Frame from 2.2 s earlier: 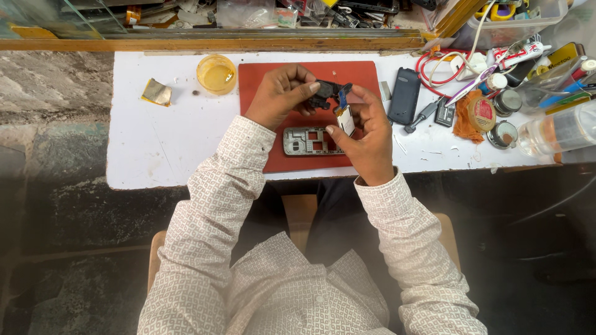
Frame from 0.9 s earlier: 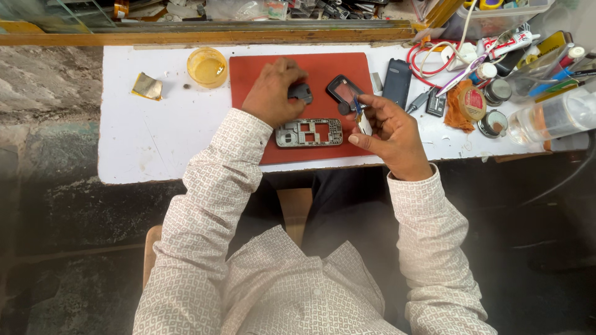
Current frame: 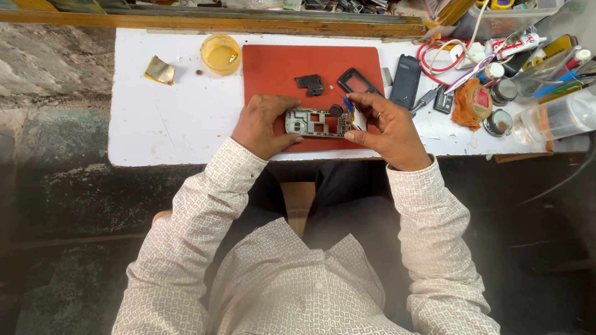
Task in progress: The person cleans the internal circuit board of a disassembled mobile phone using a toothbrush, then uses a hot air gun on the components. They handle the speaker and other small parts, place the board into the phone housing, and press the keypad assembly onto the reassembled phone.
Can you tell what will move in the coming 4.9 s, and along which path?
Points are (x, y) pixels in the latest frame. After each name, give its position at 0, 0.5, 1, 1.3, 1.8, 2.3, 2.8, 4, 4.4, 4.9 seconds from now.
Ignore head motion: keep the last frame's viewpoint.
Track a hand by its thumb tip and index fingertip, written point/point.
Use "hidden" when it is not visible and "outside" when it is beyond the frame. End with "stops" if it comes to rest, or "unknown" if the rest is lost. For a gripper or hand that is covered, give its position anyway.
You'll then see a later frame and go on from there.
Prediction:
small black plastic speaker cover: (309, 85) (309, 85) (309, 85) (309, 85) (309, 85) (314, 85) (307, 85) (292, 114) stops
blue phone circuit board with screen: (355, 114) (335, 113) (336, 108) (349, 111) (362, 103) (362, 103) (361, 103) (355, 107) stops
left hand: (299, 142)/(297, 102) (294, 132)/(295, 100) (297, 135)/(295, 97) (296, 134)/(295, 103) (286, 106)/(287, 89) (318, 95)/(308, 80) (305, 93)/(318, 67) (290, 123)/(291, 102) stops
right hand: (346, 137)/(348, 98) (327, 139)/(329, 96) (330, 126)/(334, 88) (352, 120)/(346, 91) (372, 108)/(357, 91) (370, 110)/(361, 86) (366, 111)/(359, 85) (356, 121)/(357, 88) (351, 126)/(351, 90) (351, 128)/(352, 91)

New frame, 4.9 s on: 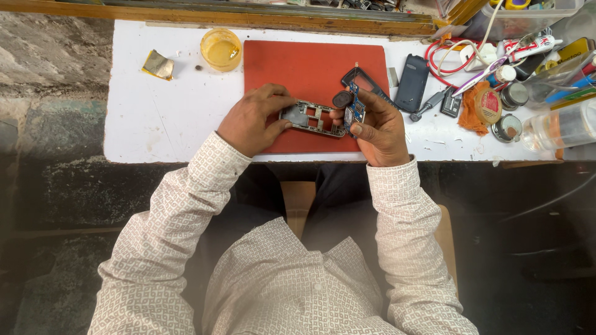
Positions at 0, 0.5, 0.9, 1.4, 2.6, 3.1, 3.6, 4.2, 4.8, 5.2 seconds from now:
small black plastic speaker cover: (293, 114) (297, 117) (295, 119) (300, 119) (235, 102) stops
blue phone circuit board with screen: (355, 110) (355, 109) (355, 112) (353, 113) (333, 114) (329, 112) (329, 119) (326, 123) stops
left hand: (290, 127)/(292, 102) (289, 119)/(292, 109) (300, 128)/(300, 113) (303, 132)/(301, 113) (298, 127)/(295, 106) (296, 113)/(291, 103) (296, 117)/(296, 107) (288, 122)/(292, 114) (292, 122)/(287, 106) (287, 129)/(288, 117)
right hand: (354, 129)/(355, 91) (354, 130)/(355, 92) (354, 132)/(356, 92) (352, 134)/(353, 94) (331, 137)/(329, 99) (326, 134)/(323, 98) (325, 142)/(325, 104) (321, 144)/(323, 107) (319, 146)/(320, 109) (319, 145)/(319, 110)

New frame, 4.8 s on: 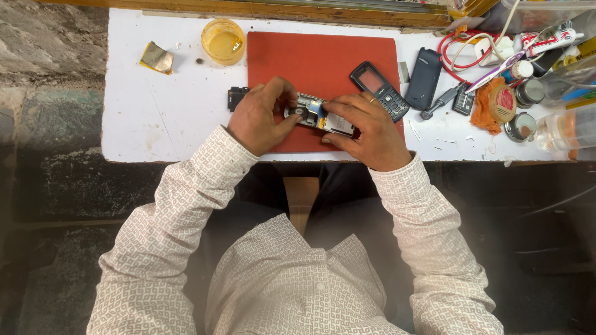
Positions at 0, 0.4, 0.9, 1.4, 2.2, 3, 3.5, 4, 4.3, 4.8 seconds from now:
left hand: (297, 118)/(291, 102) (292, 125)/(292, 113) (295, 135)/(299, 114) (297, 136)/(299, 112) (291, 133)/(298, 109) (292, 135)/(295, 113) (291, 136)/(295, 112) (306, 143)/(310, 112) (306, 141)/(310, 111) (303, 140)/(302, 104)
right hand: (324, 143)/(326, 105) (324, 142)/(325, 106) (328, 141)/(327, 107) (326, 141)/(326, 103) (345, 137)/(349, 104) (340, 135)/(337, 115) (340, 131)/(335, 118) (340, 127)/(336, 118) (339, 120)/(337, 101) (348, 97)/(346, 67)

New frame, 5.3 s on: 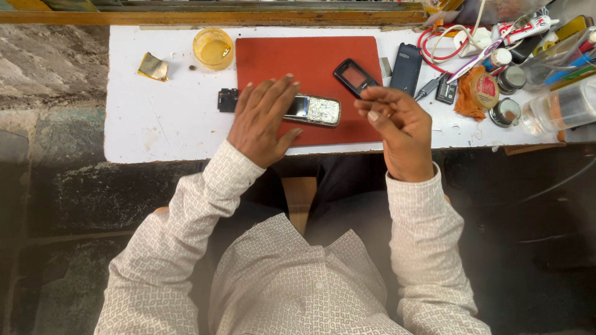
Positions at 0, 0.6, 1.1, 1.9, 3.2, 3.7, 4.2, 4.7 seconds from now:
blue phone circuit board with screen: (314, 110) (326, 129) (327, 169) (330, 172) (331, 172) (338, 174) (333, 178) (332, 178)
grey phone housing frame: (307, 110) (322, 134) (326, 170) (327, 174) (328, 174) (334, 176) (330, 179) (328, 179)
left hand: (297, 134)/(294, 85) (322, 150)/(311, 107) (321, 172)/(323, 156) (322, 176)/(323, 161) (317, 169)/(326, 164) (319, 175)/(327, 169) stops
right hand: (369, 113)/(370, 93) (338, 133)/(341, 114) (329, 171)/(331, 155) (334, 174)/(337, 159) (334, 169)/(331, 161) (348, 164)/(338, 159) (338, 169)/(330, 164) (335, 169)/(330, 167)

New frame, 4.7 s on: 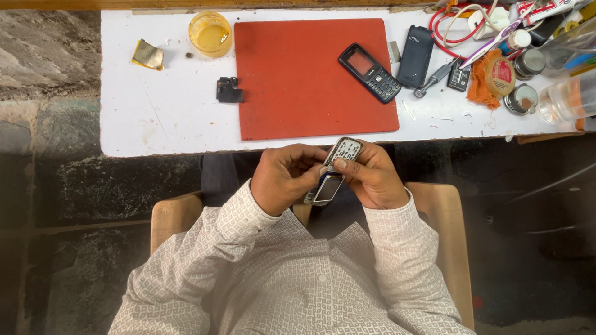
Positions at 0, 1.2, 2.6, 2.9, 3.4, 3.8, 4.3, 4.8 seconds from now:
blue phone circuit board with screen: (336, 170) (328, 164) (327, 165) (329, 164) (335, 164) (334, 164) (334, 159) (326, 148)
grey phone housing frame: (332, 171) (327, 165) (326, 166) (328, 165) (332, 165) (330, 165) (330, 160) (323, 148)
left hand: (324, 169)/(327, 159) (315, 160)/(316, 155) (315, 160)/(314, 156) (319, 164)/(318, 156) (314, 170)/(326, 157) (313, 168)/(327, 153) (317, 163)/(328, 140) (312, 158)/(309, 141)
right hand: (339, 161)/(334, 159) (330, 161)/(332, 157) (348, 156)/(334, 139) (329, 157)/(335, 127) (336, 156)/(339, 129) (337, 154)/(334, 123) (343, 146)/(342, 118) (340, 149)/(353, 135)

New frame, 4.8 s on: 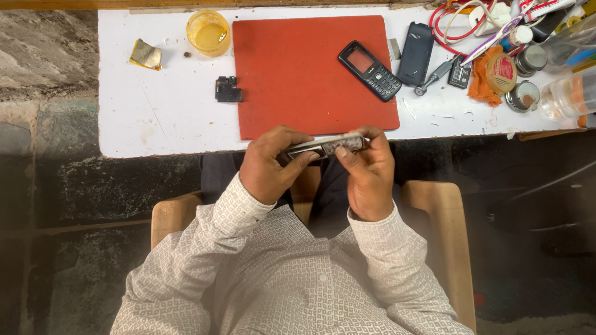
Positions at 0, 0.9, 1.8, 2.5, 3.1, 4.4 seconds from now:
blue phone circuit board with screen: (326, 147) (301, 162) (327, 107) (308, 113) (333, 109) (333, 112)
grey phone housing frame: (323, 147) (298, 159) (324, 108) (306, 115) (325, 110) (324, 113)
left hand: (312, 157)/(309, 140) (295, 151)/(284, 146) (305, 130)/(303, 91) (303, 134)/(299, 74) (304, 132)/(297, 90) (297, 135)/(300, 123)
right hand: (340, 148)/(354, 133) (308, 197)/(320, 199) (352, 106)/(358, 93) (318, 125)/(305, 100) (336, 119)/(322, 90) (344, 124)/(339, 104)

